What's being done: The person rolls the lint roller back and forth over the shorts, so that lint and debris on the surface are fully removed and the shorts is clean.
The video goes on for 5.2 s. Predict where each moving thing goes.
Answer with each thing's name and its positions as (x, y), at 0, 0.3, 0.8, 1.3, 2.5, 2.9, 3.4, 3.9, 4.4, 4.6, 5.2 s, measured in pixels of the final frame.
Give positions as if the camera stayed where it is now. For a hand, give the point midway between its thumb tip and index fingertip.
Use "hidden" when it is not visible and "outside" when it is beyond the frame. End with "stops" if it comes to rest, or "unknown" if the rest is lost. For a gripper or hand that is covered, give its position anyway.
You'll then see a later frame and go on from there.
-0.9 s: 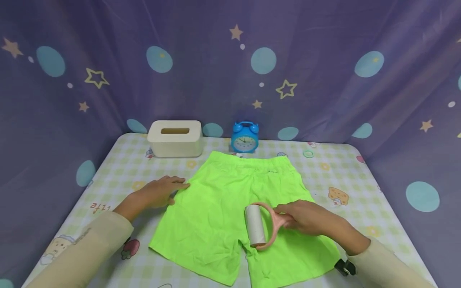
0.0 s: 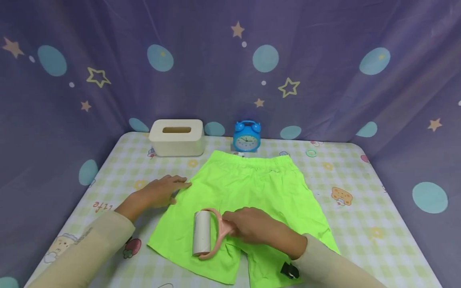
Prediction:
pink-handled lint roller: (205, 233) (186, 235) (164, 236) (154, 236) (190, 239) (205, 241) (227, 244) (234, 244) (246, 244) (252, 246) (278, 248)
right hand: (223, 232) (205, 235) (182, 240) (173, 239) (208, 243) (225, 245) (246, 247) (254, 247) (265, 247) (269, 248) (295, 249)

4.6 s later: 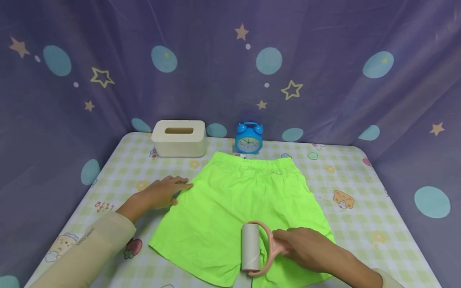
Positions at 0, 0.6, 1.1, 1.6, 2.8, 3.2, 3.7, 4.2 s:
pink-handled lint roller: (254, 248) (280, 250) (307, 251) (341, 251) (348, 214) (347, 168) (335, 167) (333, 170)
right hand: (271, 250) (296, 251) (322, 250) (359, 253) (371, 219) (361, 184) (346, 180) (343, 181)

